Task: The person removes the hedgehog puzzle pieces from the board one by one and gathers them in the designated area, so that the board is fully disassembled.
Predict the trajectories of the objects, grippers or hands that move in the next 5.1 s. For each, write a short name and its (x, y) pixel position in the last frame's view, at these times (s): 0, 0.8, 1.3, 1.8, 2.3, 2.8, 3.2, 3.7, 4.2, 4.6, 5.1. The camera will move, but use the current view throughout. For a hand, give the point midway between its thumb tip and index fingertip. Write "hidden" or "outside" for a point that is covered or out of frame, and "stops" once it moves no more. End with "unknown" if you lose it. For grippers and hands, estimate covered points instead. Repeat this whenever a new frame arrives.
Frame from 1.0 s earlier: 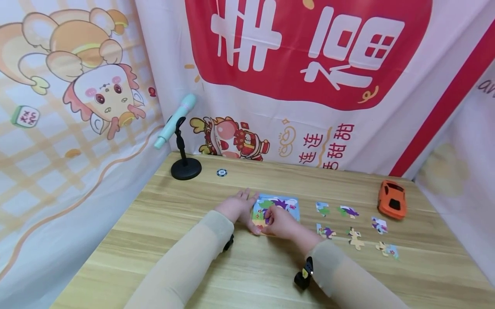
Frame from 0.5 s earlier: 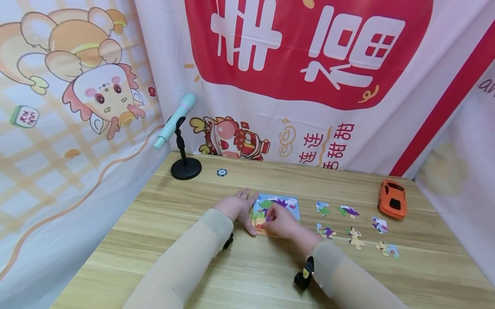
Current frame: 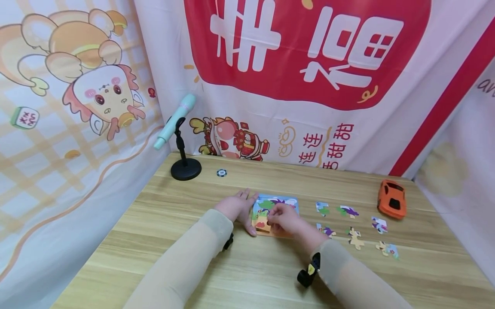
orange-green puzzle piece with red apples: (262, 223) (322, 240) (327, 257) stops
beige hedgehog body puzzle piece: hidden (275, 229) (275, 229) (275, 229) (275, 229) (275, 229) (275, 227) (274, 224) (278, 223) (307, 222) (352, 242)
right hand: (265, 216) (322, 232) (326, 250) (323, 242) (295, 220) (273, 224) (273, 226) (276, 223) (281, 219) (309, 217) (354, 238)

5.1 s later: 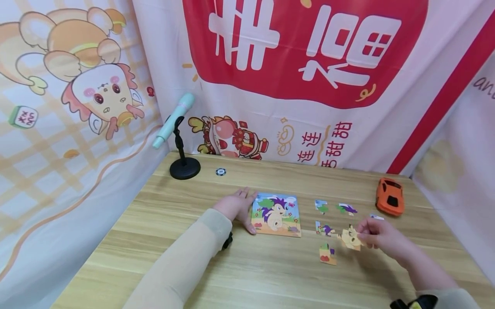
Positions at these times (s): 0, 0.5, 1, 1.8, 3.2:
beige hedgehog body puzzle piece: (350, 239) (363, 261) stops
right hand: (353, 235) (365, 255) (362, 253) (309, 216) (291, 219)

